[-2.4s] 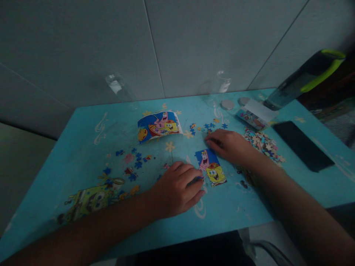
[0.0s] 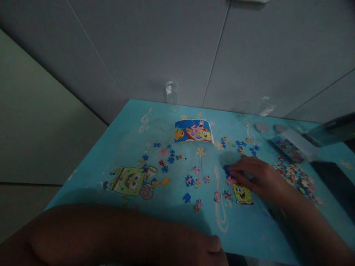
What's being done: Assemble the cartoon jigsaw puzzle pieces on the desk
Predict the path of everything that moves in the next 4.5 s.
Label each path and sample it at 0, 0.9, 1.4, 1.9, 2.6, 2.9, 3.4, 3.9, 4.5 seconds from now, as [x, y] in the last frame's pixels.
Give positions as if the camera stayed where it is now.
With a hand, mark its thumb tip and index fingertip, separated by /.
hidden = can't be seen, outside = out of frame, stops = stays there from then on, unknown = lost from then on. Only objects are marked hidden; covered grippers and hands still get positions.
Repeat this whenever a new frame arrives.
right hand: [235, 175]/[228, 171] [227, 196]/[226, 184] [219, 183]/[218, 177] [250, 154]/[248, 154] [242, 157]/[239, 160] [241, 158]/[238, 160] [241, 157]/[238, 159] [239, 159]/[236, 160] [238, 160]/[235, 161]

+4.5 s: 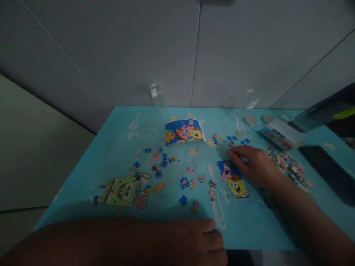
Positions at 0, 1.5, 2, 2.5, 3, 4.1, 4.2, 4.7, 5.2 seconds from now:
blue puzzle piece: hidden hidden hidden [241, 143] [254, 139] hidden hidden [250, 141] [247, 141]
left hand: outside/[216, 262] [221, 256]/[230, 244] [223, 253]/[226, 241] [220, 251]/[227, 238] [220, 249]/[224, 237] [222, 250]/[221, 238] stops
right hand: [230, 156]/[228, 157] [229, 156]/[226, 157] [229, 157]/[226, 157] [241, 144]/[240, 146] [256, 137]/[253, 143] [256, 138]/[255, 143] [256, 138]/[255, 144] [252, 139]/[251, 143] [250, 140]/[249, 145]

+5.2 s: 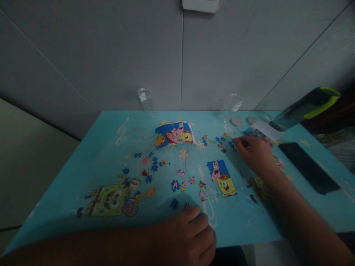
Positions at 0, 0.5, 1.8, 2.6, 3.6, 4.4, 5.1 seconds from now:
assembled SpongeBob and Patrick puzzle section: [221, 178] [221, 178] [221, 178] [221, 178] [217, 172] [211, 165] [210, 164]
left hand: [213, 248]/[211, 239] [212, 247]/[212, 239] [213, 249]/[211, 239] [213, 249]/[211, 239] [213, 248]/[212, 237] [212, 248]/[212, 239] [214, 234]/[212, 209]
right hand: [236, 141]/[236, 145] [235, 141]/[234, 144] [232, 143]/[233, 145] [224, 154]/[219, 152] [224, 182]/[210, 163] [213, 183]/[203, 176] [190, 179]/[183, 176]

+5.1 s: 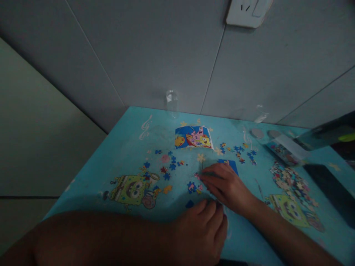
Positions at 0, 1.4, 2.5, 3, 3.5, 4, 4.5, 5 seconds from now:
pink puzzle piece: [199, 176] [242, 159] [223, 173] [221, 175] [220, 178] stops
left hand: [228, 244]/[227, 219] [224, 253]/[228, 232] [223, 251]/[228, 234] stops
right hand: [207, 183]/[199, 179] [244, 161]/[242, 158] [229, 179]/[224, 175] [225, 182]/[223, 176] [224, 183]/[219, 178] [222, 183]/[220, 178] [223, 183]/[222, 180] [225, 183]/[223, 179]

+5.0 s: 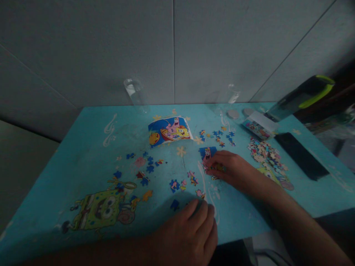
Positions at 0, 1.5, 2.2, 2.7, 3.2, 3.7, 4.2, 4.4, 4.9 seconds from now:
pink and yellow puzzle piece: [200, 194] [200, 194] [200, 194] [205, 193] [208, 167] [207, 167] [207, 170] stops
right hand: [208, 171]/[206, 168] [204, 173]/[201, 171] [206, 198]/[198, 196] [208, 191]/[205, 193] [210, 168]/[206, 167] [213, 166]/[208, 164] [210, 172]/[205, 168] stops

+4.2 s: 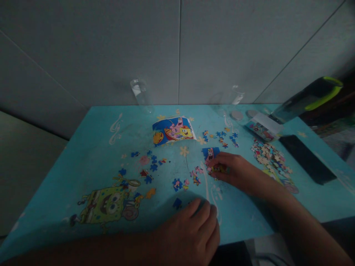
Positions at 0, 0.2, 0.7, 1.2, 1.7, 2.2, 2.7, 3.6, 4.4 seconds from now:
left hand: [216, 241]/[219, 222] [216, 240]/[219, 221] [216, 236]/[217, 221] [217, 234]/[220, 218] [217, 236]/[224, 219] [214, 261]/[224, 247] outside/[223, 253] [214, 263]/[222, 253] [213, 257]/[218, 247]
right hand: [213, 173]/[208, 168] [213, 173]/[208, 170] [211, 172]/[208, 169] [208, 190]/[203, 189] [207, 176]/[197, 173] [208, 176]/[198, 175] [206, 177]/[195, 174] [202, 181]/[190, 174] [192, 192]/[180, 183]

